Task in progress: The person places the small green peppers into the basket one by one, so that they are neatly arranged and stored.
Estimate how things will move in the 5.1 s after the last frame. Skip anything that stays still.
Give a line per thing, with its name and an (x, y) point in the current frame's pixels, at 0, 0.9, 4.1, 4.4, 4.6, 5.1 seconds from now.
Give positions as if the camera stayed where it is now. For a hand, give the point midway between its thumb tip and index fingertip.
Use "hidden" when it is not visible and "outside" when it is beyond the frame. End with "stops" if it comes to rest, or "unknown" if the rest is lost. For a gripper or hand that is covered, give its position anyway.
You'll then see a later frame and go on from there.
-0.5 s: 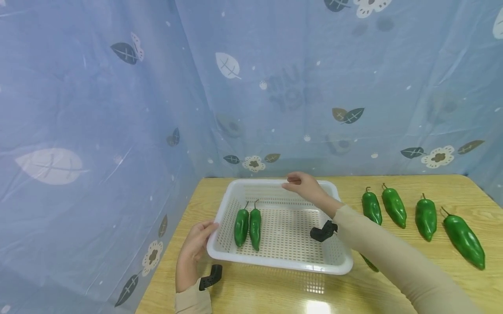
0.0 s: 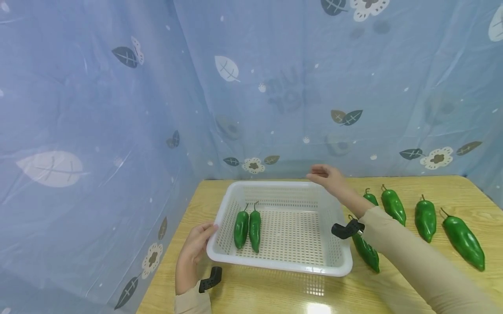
green pepper: (464, 242) hidden hidden (466, 238) (461, 234) (449, 221)
right hand: (312, 172) (400, 172) unknown

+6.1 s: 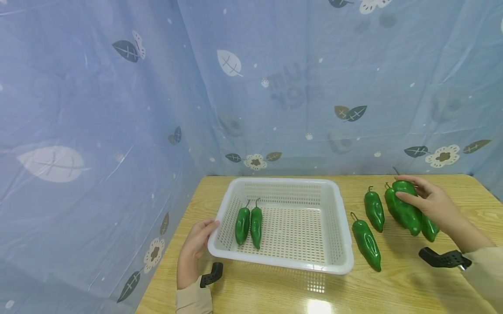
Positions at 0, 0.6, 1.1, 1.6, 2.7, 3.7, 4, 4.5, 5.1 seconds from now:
green pepper: (407, 207) (387, 202) (368, 199) (344, 197) (307, 197) (279, 206) (274, 208) (270, 216) (268, 224)
right hand: (400, 186) (378, 181) (358, 177) (335, 180) (299, 179) (272, 189) (267, 193) (264, 201) (262, 210)

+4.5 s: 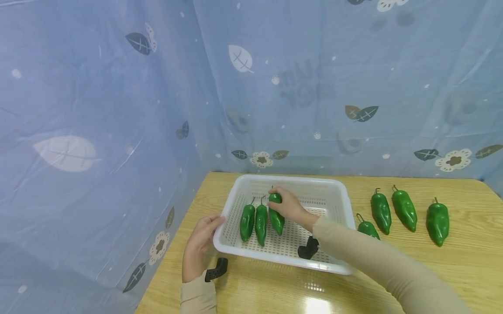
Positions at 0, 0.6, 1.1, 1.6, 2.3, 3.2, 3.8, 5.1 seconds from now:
green pepper: (276, 214) (274, 221) stops
right hand: (270, 199) (267, 208) (267, 211) (265, 211) (265, 210) (276, 196) (294, 182) (375, 173)

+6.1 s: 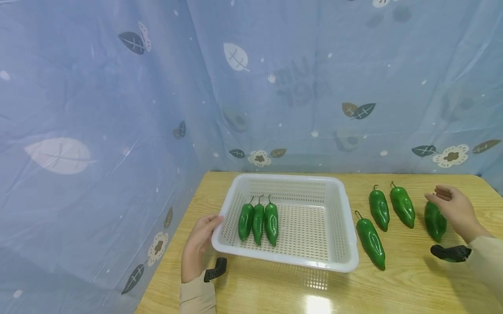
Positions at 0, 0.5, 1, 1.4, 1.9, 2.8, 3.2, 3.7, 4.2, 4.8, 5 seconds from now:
green pepper: (435, 220) (435, 220) (435, 219) (435, 218) (434, 217) (420, 203) (411, 198) (395, 195) (380, 197) (363, 194) (357, 194)
right hand: (438, 190) (444, 197) (436, 200) (435, 200) (435, 198) (415, 184) (407, 179) (391, 177) (376, 179) (358, 177) (353, 176)

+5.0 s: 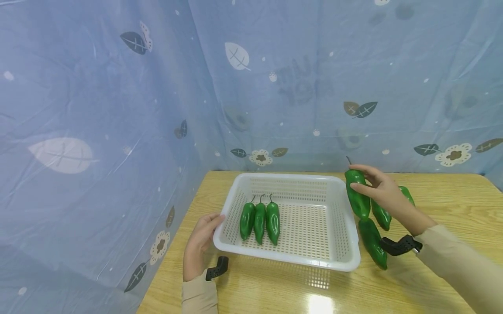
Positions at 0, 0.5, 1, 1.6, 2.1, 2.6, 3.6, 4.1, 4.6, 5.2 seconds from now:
green pepper: (358, 194) (346, 193) (331, 193) (321, 193) (308, 195) (297, 202) (285, 214) (285, 219) (285, 222) (284, 224)
right hand: (354, 176) (341, 174) (327, 175) (315, 175) (302, 178) (291, 185) (280, 199) (279, 204) (280, 207) (279, 210)

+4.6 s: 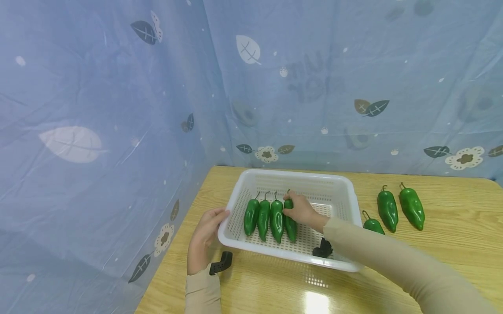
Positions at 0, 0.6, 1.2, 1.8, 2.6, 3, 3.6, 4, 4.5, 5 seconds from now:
right hand: (285, 205) (285, 208) (285, 204) (289, 192) (306, 173) (320, 166) (359, 160) (387, 164) (408, 171) (413, 185)

